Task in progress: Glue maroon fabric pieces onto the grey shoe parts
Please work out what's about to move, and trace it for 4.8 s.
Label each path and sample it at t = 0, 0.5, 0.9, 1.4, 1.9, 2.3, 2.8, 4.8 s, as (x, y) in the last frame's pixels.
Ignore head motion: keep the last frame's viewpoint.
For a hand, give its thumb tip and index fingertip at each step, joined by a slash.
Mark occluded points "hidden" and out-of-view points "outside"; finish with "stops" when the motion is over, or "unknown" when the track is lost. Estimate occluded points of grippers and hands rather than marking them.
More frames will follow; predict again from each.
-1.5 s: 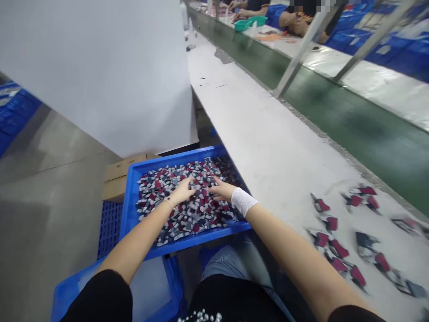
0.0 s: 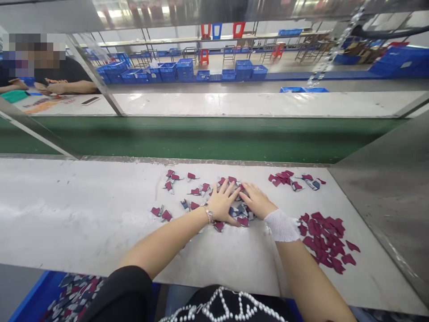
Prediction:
pile of maroon-and-grey shoe parts: (233, 204) (238, 204) (212, 200) (164, 212) (144, 223) (118, 239) (116, 237) (104, 250)
left hand: (239, 223)/(239, 187) (233, 218)/(245, 186) (208, 208)/(211, 189) (163, 245)/(145, 210) (161, 245)/(122, 235) (140, 252)/(103, 247) (159, 258)/(125, 245) (79, 294)/(69, 292)
right hand: (242, 192)/(244, 182) (242, 220)/(245, 189) (216, 209)/(215, 187) (166, 223)/(160, 200) (129, 222)/(133, 205) (94, 239)/(107, 225) (81, 239)/(83, 226) (83, 244)/(83, 232)

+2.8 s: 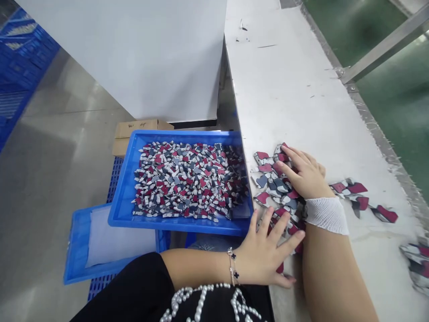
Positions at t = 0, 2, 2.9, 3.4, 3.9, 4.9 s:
pile of maroon-and-grey shoe parts: (279, 190) (251, 171) hidden hidden hidden hidden
small cluster of maroon-and-grey shoe parts: (362, 199) (362, 199) (387, 234) hidden hidden hidden
left hand: (295, 282)/(303, 234) (227, 176)/(221, 161) unknown
right hand: (277, 160)/(281, 146) (264, 157)/(270, 147) (371, 226)/(387, 221) (224, 184)/(228, 162) outside unknown

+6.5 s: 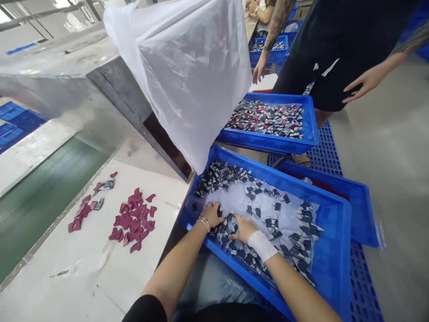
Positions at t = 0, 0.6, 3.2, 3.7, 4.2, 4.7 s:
bunch of grey shoe parts: (227, 229) (232, 234) (250, 222) (212, 243) outside outside
left hand: (224, 220)/(218, 207) (228, 248)/(229, 226) (250, 215)/(248, 220) (209, 246)/(211, 230) outside outside
right hand: (233, 234)/(234, 218) (237, 246)/(234, 223) (250, 212)/(247, 206) (208, 230)/(210, 211) outside (179, 264)/(182, 255)

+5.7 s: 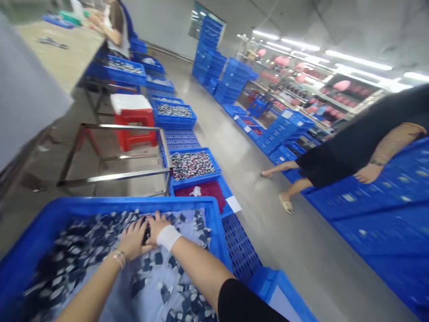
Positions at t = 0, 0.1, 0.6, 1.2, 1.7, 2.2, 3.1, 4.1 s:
bunch of grey shoe parts: (147, 234) (150, 234) (149, 229) (166, 237) (163, 242) (167, 250) (178, 269) (184, 264)
left hand: (152, 247)/(148, 222) (147, 246)/(149, 222) (147, 238)/(146, 221) (143, 244)/(148, 229) (161, 239)/(157, 227) (150, 237)/(148, 230) (163, 272)/(157, 255) (180, 260)/(175, 246)
right hand: (145, 241)/(148, 218) (144, 240)/(148, 217) (147, 231)/(150, 223) (176, 226)/(176, 223) (168, 225)/(174, 215) (179, 221)/(182, 217) (187, 230)/(188, 219) (183, 240)/(185, 231)

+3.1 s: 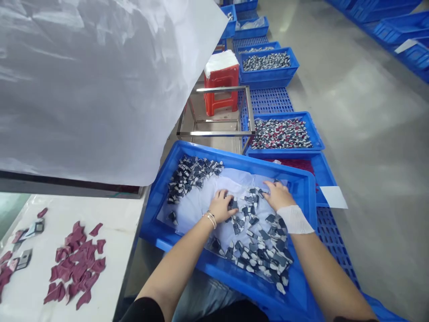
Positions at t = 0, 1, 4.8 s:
bunch of grey shoe parts: (251, 216) (256, 216) outside
left hand: (237, 212)/(233, 198) (253, 211)/(249, 199) outside
right hand: (264, 191)/(266, 182) (257, 197)/(260, 192) outside

